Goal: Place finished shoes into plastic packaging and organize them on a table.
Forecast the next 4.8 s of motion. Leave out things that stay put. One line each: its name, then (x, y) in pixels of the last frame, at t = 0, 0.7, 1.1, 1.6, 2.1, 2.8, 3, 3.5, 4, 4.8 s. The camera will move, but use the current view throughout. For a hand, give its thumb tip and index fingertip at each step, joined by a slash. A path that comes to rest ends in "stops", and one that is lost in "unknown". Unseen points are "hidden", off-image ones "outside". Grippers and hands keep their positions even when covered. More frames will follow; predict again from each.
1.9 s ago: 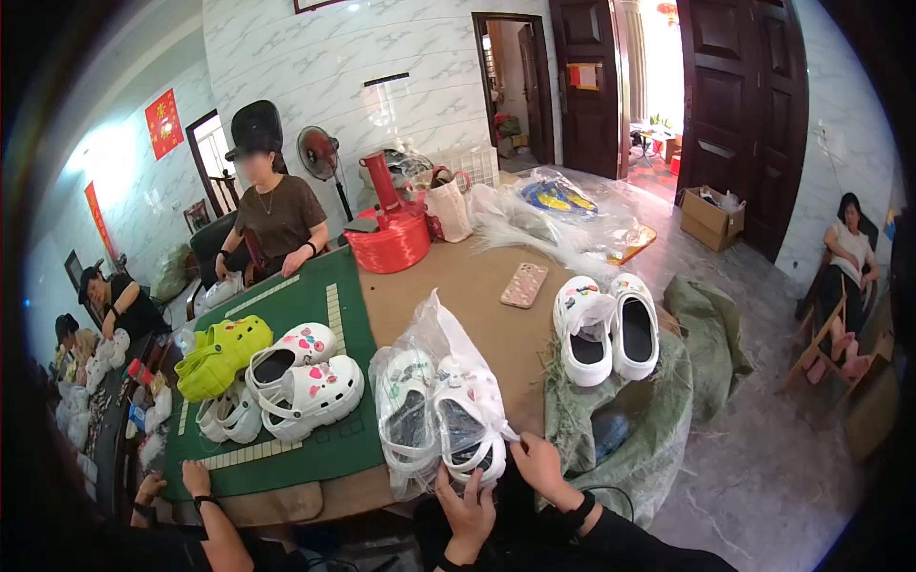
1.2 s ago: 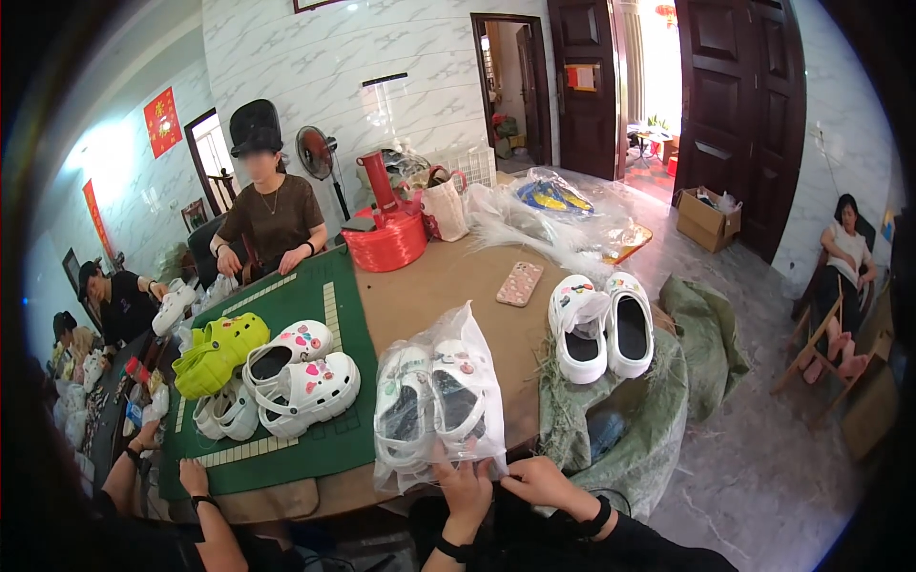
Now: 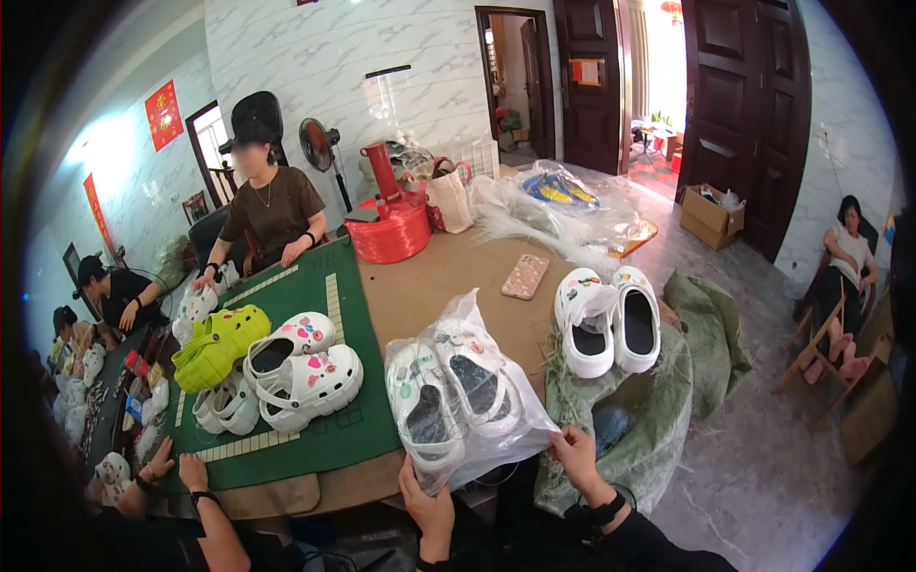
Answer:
left hand: (443, 477)/(409, 457) (423, 476)/(419, 448) (423, 466)/(422, 440) (434, 475)/(433, 440) (426, 489)/(432, 453) (428, 487)/(422, 486) (430, 486)/(423, 486) (431, 488)/(421, 482) (422, 484)/(416, 480) (417, 487)/(409, 479)
right hand: (551, 434)/(553, 444) (467, 472)/(476, 450) (454, 450)/(459, 431) (463, 450)/(458, 426) (519, 433)/(513, 399) (538, 446)/(535, 432) (561, 411)/(571, 394) (545, 428)/(543, 414) (559, 419)/(561, 408) (580, 415)/(579, 403)

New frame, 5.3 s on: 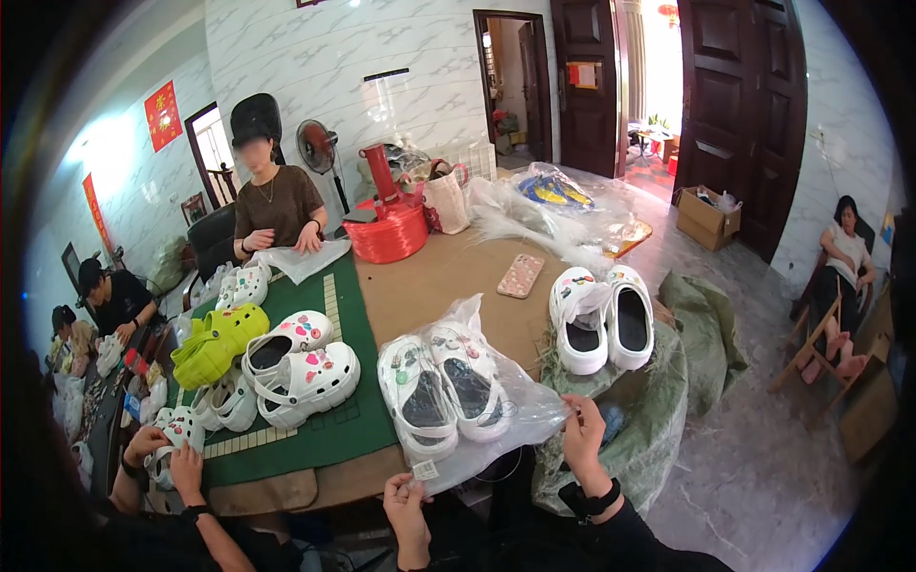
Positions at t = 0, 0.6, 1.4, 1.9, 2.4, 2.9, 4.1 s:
pair of white clogs in a clear plastic bag: (452, 396) (459, 406) (456, 408) (461, 411) (462, 406) (473, 410) (621, 410)
green woven sack: (620, 423) (620, 423) (620, 423) (620, 423) (620, 423) (620, 423) (615, 495)
left hand: (418, 481)/(409, 475) (431, 492)/(412, 472) (457, 494)/(422, 474) (447, 500)/(416, 477) (461, 491)/(434, 466) (476, 492)/(483, 490) (594, 523)/(599, 516)
right hand: (569, 411)/(565, 401) (553, 427)/(553, 408) (504, 432)/(506, 439) (462, 514)/(451, 441) (480, 486)/(463, 466) (524, 461)/(517, 451) (763, 392)/(746, 387)

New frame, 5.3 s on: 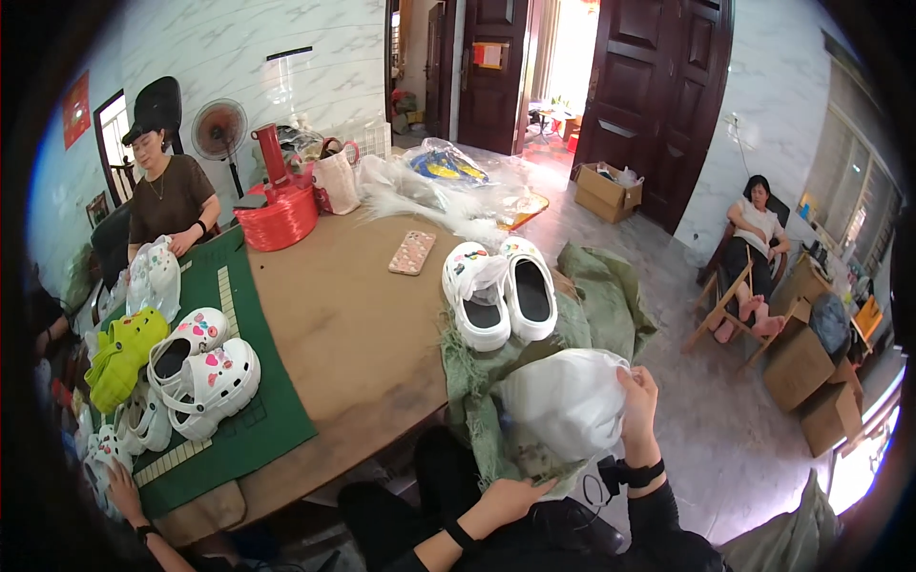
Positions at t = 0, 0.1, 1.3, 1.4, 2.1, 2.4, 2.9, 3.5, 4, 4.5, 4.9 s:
pair of white clogs in a clear plastic bag: (564, 403) (574, 397) (530, 402) stops
white clog with pink charms: (215, 386) (215, 386) (215, 386) (215, 386) (215, 386) (215, 386) (215, 386) (239, 384) (303, 383) (342, 366) (329, 376)
white clog with pink charms: (189, 342) (189, 342) (189, 342) (189, 342) (189, 342) (189, 342) (189, 342) (189, 342) (189, 342) (189, 342) (272, 383)
left hand: (528, 497)/(559, 480) (531, 500)/(561, 482) (537, 491)/(557, 476) (534, 492)/(556, 476) (513, 476)/(513, 471) (497, 469)/(493, 459) (268, 390)/(229, 371) (244, 388)/(233, 377) (324, 381)/(304, 367) (375, 374)/(351, 350) (320, 388)/(286, 373)
right hand: (619, 369)/(621, 377) (617, 368)/(620, 377) (540, 436)/(551, 418) (547, 436)/(558, 418) (585, 381)/(604, 347) (544, 401)/(549, 378) (489, 428)/(477, 406) (442, 448)/(422, 432) (388, 439)/(377, 394) (364, 425)/(368, 364) (373, 413)/(368, 357)

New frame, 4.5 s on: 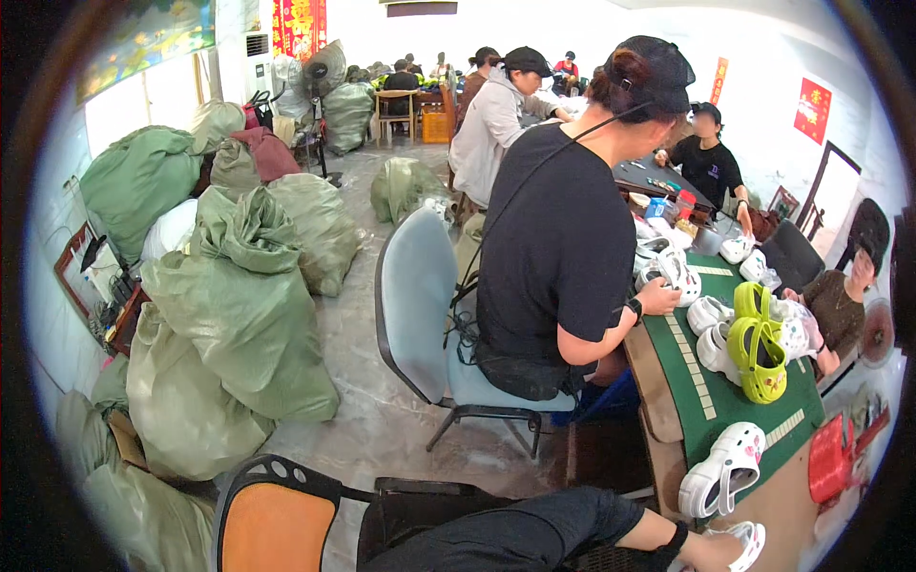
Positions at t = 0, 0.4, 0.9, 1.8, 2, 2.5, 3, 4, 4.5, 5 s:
white clog with pink charms: (730, 549) (741, 545) (717, 564) (720, 554) (727, 548) (750, 554) (739, 553) stops
white clog with pink charms: (723, 469) (735, 478) (757, 481) (758, 477) (769, 483) (777, 502) (782, 536) (816, 528) stops
clear plastic bag with printed logo: hidden hidden hidden hidden hidden (747, 554) (747, 554) (743, 558) (754, 551) outside
left hand: outside/(736, 555) (733, 536)/(757, 510) (706, 540)/(734, 493) (692, 535)/(700, 496) (690, 523)/(703, 477) (685, 527)/(713, 488) (694, 527)/(722, 503) (690, 561)/(699, 558) outside/(702, 567) outside/(695, 563)
right hand: (691, 566)/outside outside outside outside outside outside/(742, 568) (720, 554)/(736, 549) (698, 570)/(718, 565) (745, 564)/(742, 564) outside

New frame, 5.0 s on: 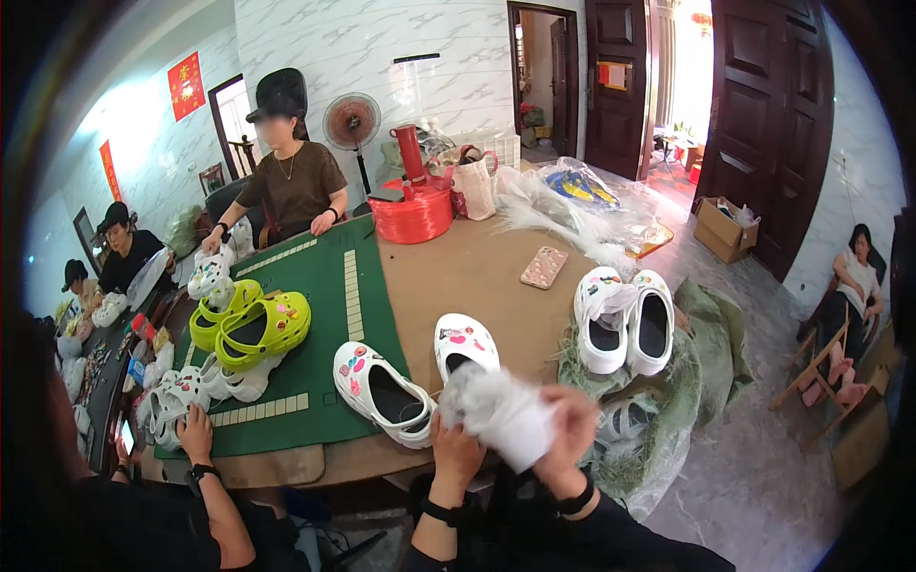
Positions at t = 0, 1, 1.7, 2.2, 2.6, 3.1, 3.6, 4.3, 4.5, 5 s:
white clog with pink charms: (468, 365) (469, 329) (469, 329) (469, 329) hidden hidden hidden (458, 379) (462, 374) (468, 367)
clear plastic bag with printed logo: (499, 413) (523, 418) (440, 403) (491, 405) (470, 399) (480, 404) (406, 371) (291, 404) (290, 392) (305, 380)
left hand: (485, 425)/(472, 407) (481, 442)/(427, 412) (419, 452)/(409, 433) (401, 459)/(405, 449) (393, 438)/(382, 434) (520, 524)/(495, 498) (405, 473)/(384, 475) (315, 453)/(324, 450) (306, 437)/(313, 434) (354, 423)/(345, 414)
right hand: (545, 412)/(549, 408) (539, 488)/(553, 472) (498, 442)/(498, 416) (564, 395)/(559, 396) (555, 388)/(537, 389) (554, 366)/(547, 372) (492, 379)/(495, 347) (466, 391)/(475, 375) (455, 395)/(473, 369) (452, 394)/(470, 357)

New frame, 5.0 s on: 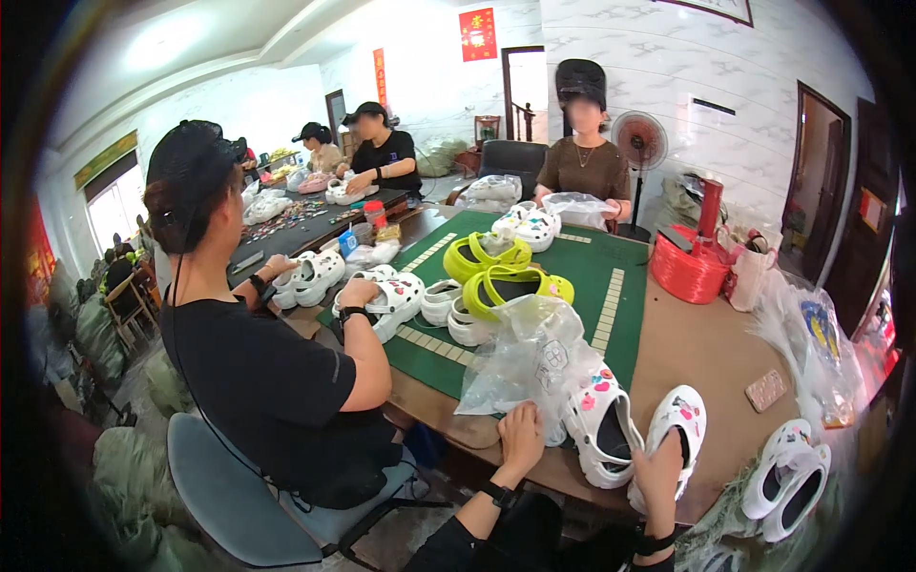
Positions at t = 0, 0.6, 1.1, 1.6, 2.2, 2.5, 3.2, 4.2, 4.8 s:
white clog with pink charms: (671, 440) (659, 434) (652, 418) (655, 423) (653, 417) (664, 439) (719, 519) (725, 461) (733, 454)
white clog with pink charms: (601, 426) (601, 426) (601, 426) (601, 426) (602, 421) (618, 429) (685, 496) (675, 442) (692, 430)
clear plastic bag with printed logo: (530, 362) (531, 368) (532, 367) (533, 367) (530, 359) (534, 360) (576, 381) (590, 405) (606, 417)
left hand: (536, 420)/(534, 408) (538, 420)/(535, 410) (537, 421)/(536, 411) (537, 427)/(538, 411) (551, 422)/(545, 412) (537, 420)/(534, 409) (604, 413)/(603, 396) (512, 432)/(516, 430) (542, 450)/(533, 445)
right hand: (637, 452)/(672, 430) (632, 448)/(660, 431) (636, 441)/(656, 417) (621, 434)/(653, 425) (619, 419)/(643, 426) (653, 428)/(657, 436) (714, 541)/(719, 521) (704, 458)/(709, 474) (677, 491)/(700, 474)

